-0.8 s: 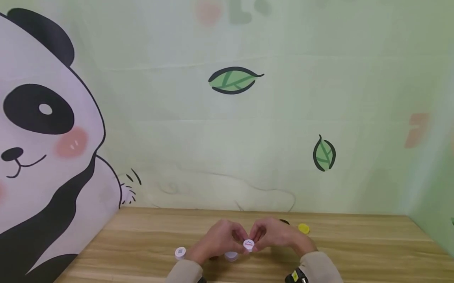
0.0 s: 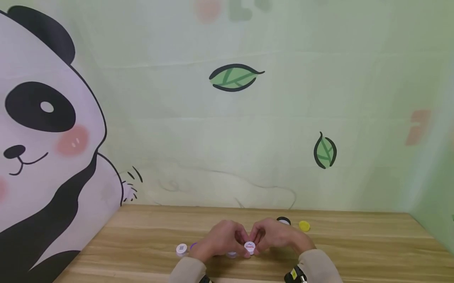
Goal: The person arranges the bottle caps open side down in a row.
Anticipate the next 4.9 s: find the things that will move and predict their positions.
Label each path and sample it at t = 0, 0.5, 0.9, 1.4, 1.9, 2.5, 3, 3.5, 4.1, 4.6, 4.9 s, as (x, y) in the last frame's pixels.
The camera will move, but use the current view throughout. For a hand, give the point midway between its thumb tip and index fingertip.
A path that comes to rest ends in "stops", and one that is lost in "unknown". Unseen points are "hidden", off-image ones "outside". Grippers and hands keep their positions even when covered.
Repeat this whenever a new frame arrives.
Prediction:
left hand: (244, 241) (244, 243) (244, 244) (248, 236) (256, 219) (260, 217) (258, 216) (259, 216) (260, 216) (259, 222) (260, 226)
right hand: (249, 239) (250, 241) (250, 241) (252, 234) (264, 209) (264, 219) (261, 213) (261, 215) (263, 214) (262, 221) (264, 225)

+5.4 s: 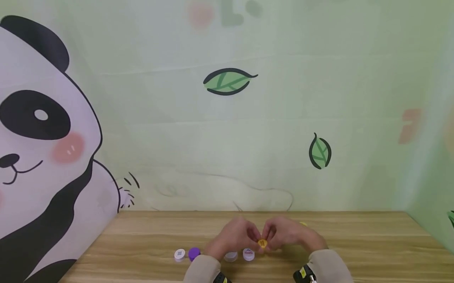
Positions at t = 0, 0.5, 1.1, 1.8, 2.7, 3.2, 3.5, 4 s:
large black bottle cap: (282, 225) (282, 225) (282, 225) (282, 225) (282, 223) (277, 219) stops
left hand: (256, 238) (255, 243) (256, 244) (261, 223) (271, 218) (268, 216) (266, 213) (267, 210)
right hand: (261, 237) (260, 241) (261, 242) (267, 213) (275, 221) (272, 215) (271, 212) (271, 209)

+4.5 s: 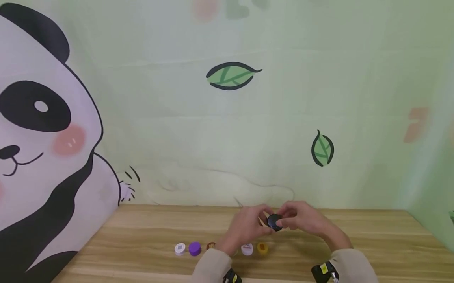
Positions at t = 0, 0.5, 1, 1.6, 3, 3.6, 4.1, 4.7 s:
large black bottle cap: (275, 222) (278, 231) (280, 238) (280, 243) (280, 247) stops
left hand: (268, 216) (270, 226) (272, 233) (273, 237) (273, 239) (273, 239) (273, 237) (274, 225)
right hand: (270, 214) (274, 225) (278, 231) (279, 236) (279, 239) (279, 239) (279, 239) (281, 228)

